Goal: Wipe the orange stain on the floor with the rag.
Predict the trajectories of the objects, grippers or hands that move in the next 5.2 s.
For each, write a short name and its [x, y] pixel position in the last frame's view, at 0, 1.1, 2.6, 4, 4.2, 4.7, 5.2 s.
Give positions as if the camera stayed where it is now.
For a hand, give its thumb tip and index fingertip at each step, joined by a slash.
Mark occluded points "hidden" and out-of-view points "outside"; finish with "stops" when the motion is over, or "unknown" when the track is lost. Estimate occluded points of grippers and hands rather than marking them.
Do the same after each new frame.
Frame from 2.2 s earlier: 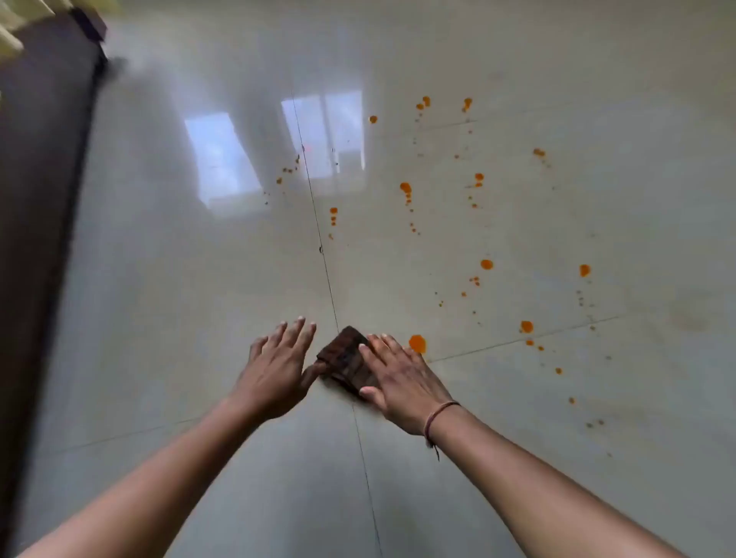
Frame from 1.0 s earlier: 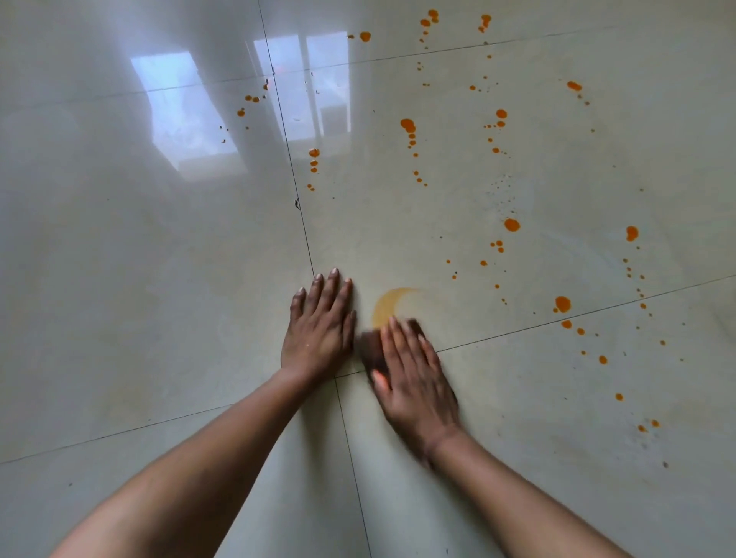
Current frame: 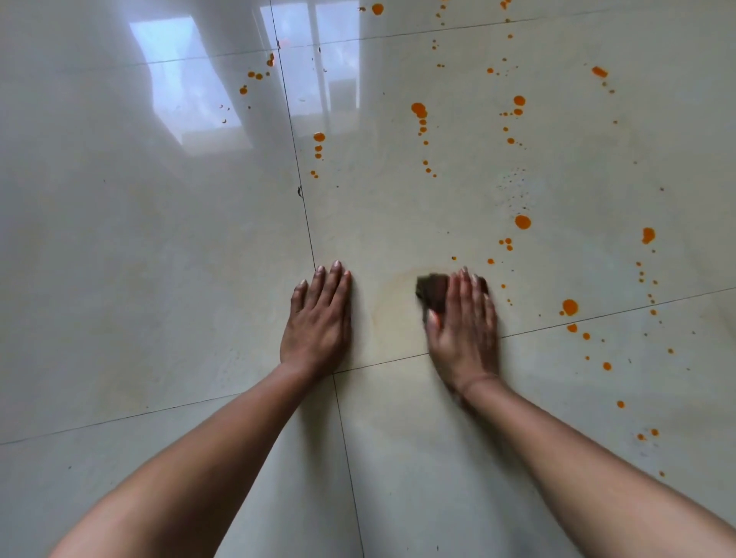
dark brown folded rag: [444, 296] [466, 352] [646, 460] [552, 322] [585, 386] [539, 290] [487, 328]
left hand: [341, 309]/[341, 272] [341, 307]/[340, 272] [537, 402]/[520, 336] [497, 388]/[491, 279] [491, 385]/[463, 277] [461, 376]/[440, 267] [445, 344]/[435, 249]
right hand: [434, 312]/[457, 278] [458, 372]/[474, 330] [635, 477]/[656, 436] [546, 340]/[566, 307] [579, 406]/[594, 363] [530, 305]/[553, 275] [486, 350]/[496, 307]

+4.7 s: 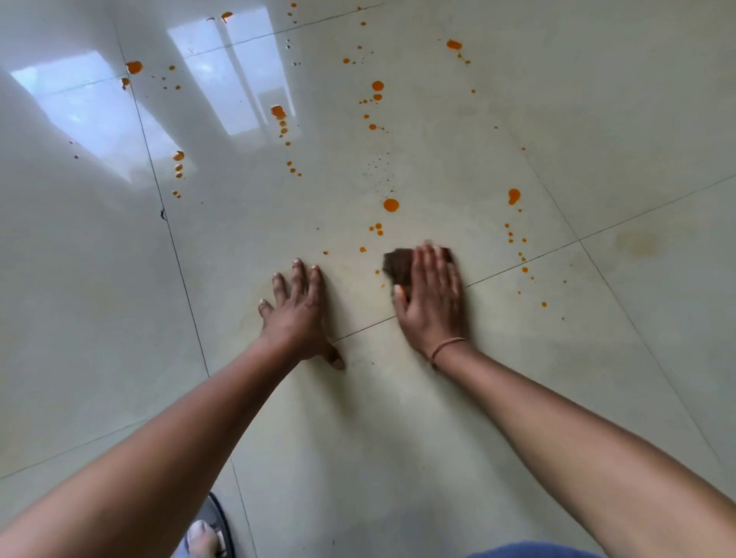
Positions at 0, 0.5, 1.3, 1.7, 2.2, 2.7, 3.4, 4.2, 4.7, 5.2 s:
dark brown folded rag: [411, 269] [365, 316] [344, 284] [348, 267] [289, 305] [353, 280] [405, 241] [409, 197] [371, 156] [363, 225]
left hand: [342, 369]/[311, 264] [322, 339]/[305, 248] [300, 320]/[277, 221] [294, 320]/[281, 220] [217, 324]/[268, 223] [267, 299]/[303, 210] [303, 280]/[334, 192] [305, 280]/[309, 181] stops
right hand: [401, 286]/[424, 252] [365, 337]/[373, 294] [346, 304]/[347, 260] [344, 288]/[353, 247] [290, 331]/[293, 287] [342, 298]/[367, 263] [386, 249]/[420, 228] [392, 207]/[422, 188] [361, 165]/[389, 148] [358, 243]/[371, 206]

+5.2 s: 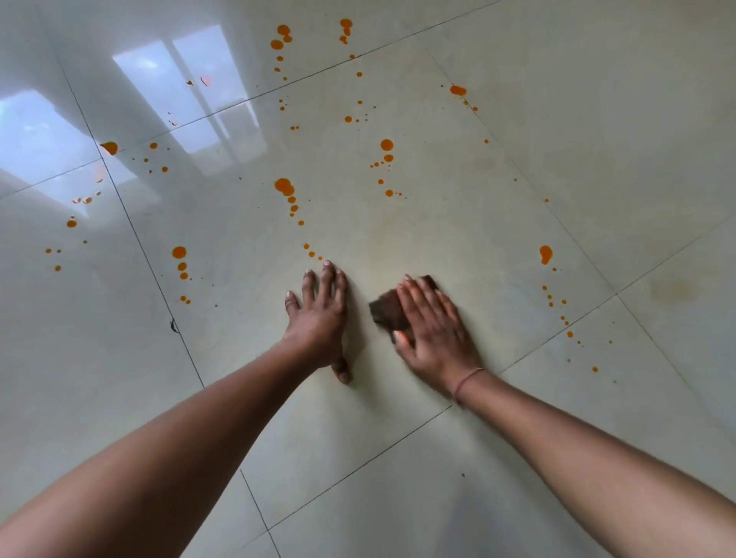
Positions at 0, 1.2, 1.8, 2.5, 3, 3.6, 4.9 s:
dark brown folded rag: [399, 308] [595, 373] [516, 316] [523, 235] [504, 295] [408, 302] [323, 323]
left hand: [347, 379]/[334, 269] [481, 375]/[469, 262] [471, 340]/[455, 230] [469, 333]/[450, 223] [465, 335]/[451, 230] [337, 350]/[301, 256] [277, 338]/[258, 247]
right hand: [398, 331]/[403, 285] [585, 384]/[610, 359] [505, 331]/[528, 298] [514, 247]/[539, 225] [504, 311]/[516, 276] [397, 321]/[419, 285] [321, 346]/[331, 299]

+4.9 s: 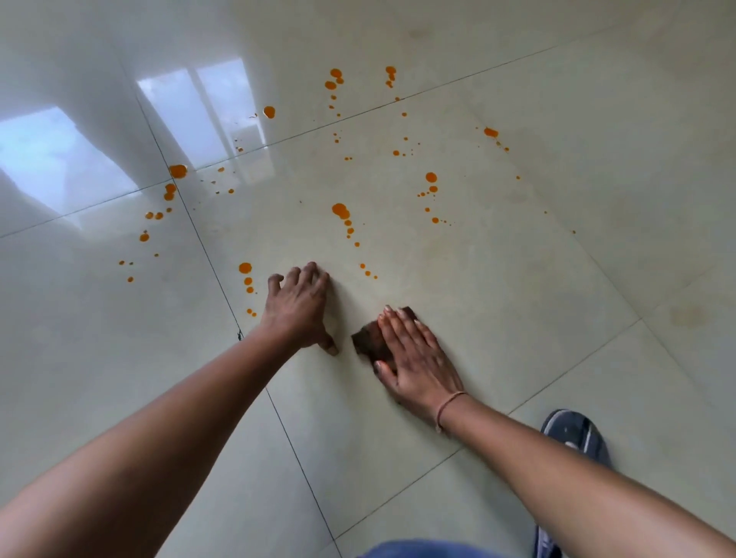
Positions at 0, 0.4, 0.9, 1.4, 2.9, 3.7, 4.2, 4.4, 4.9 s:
dark brown folded rag: [381, 338] [374, 314] [356, 254] [335, 202] [334, 259] [308, 227] [246, 231] [263, 317] [284, 301]
left hand: [339, 352]/[321, 266] [335, 327]/[310, 231] [336, 325]/[312, 229] [334, 324]/[310, 229] [325, 316]/[293, 258] [302, 327]/[204, 280] [273, 366]/[180, 303] [273, 364]/[179, 303] [264, 377]/[180, 304]
right hand: [380, 360]/[386, 316] [375, 335]/[379, 292] [352, 269]/[360, 234] [331, 216]/[341, 187] [349, 275]/[326, 246] [314, 240]/[302, 207] [245, 249]/[240, 210] [281, 333]/[253, 304] [305, 313]/[274, 285]

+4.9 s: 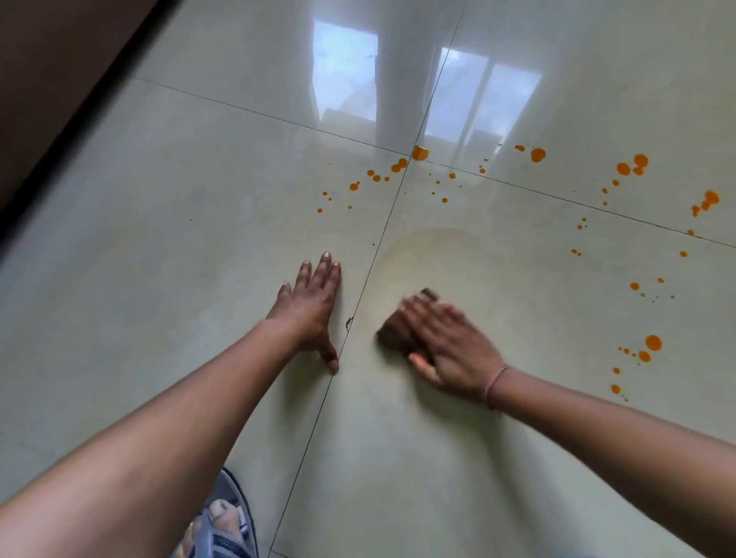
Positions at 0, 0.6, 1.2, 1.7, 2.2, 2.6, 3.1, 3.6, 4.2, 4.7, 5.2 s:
dark brown folded rag: [405, 326] [382, 301] [373, 245] [324, 239] [354, 254] [352, 229] [348, 173] [317, 195] [319, 197] [351, 170] [392, 207]
left hand: [338, 370]/[334, 258] [337, 369]/[332, 259] [287, 283]/[298, 186] [275, 263]/[279, 168] [274, 262]/[279, 169] [275, 261]/[280, 168] [275, 262]/[280, 168] [276, 261]/[281, 169] [275, 260]/[280, 168] [307, 217]/[310, 135] [340, 221]/[346, 134]
right hand: [411, 352]/[408, 305] [379, 323]/[389, 279] [371, 262]/[381, 223] [315, 263]/[336, 225] [348, 278]/[361, 235] [345, 247]/[363, 210] [331, 189]/[360, 158] [307, 213]/[329, 176] [306, 215]/[330, 179] [335, 184]/[367, 155] [377, 224]/[407, 191]

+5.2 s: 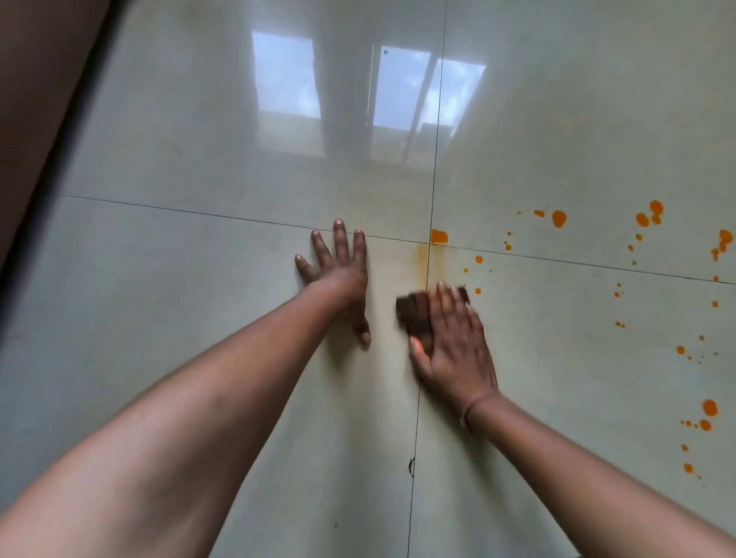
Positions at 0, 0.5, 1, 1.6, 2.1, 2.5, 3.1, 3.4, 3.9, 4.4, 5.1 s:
dark brown folded rag: [425, 313] [432, 285] [451, 229] [398, 285] [444, 209] [411, 207] [459, 228] [496, 242] [479, 265] [528, 287] [541, 295]
left hand: [371, 342]/[352, 230] [374, 343]/[354, 229] [374, 345]/[356, 229] [371, 342]/[355, 228] [374, 344]/[355, 227] [371, 340]/[355, 226] [373, 344]/[356, 227] [369, 341]/[371, 237] [433, 311]/[427, 211] [435, 317]/[428, 212] [495, 319]/[474, 220]
right hand: [414, 338]/[436, 290] [425, 305]/[444, 259] [433, 247]/[463, 212] [401, 313]/[401, 265] [432, 225]/[451, 189] [399, 228]/[415, 187] [438, 247]/[467, 212] [476, 260]/[507, 227] [470, 289]/[488, 245] [527, 314]/[528, 266] [539, 322]/[548, 275]

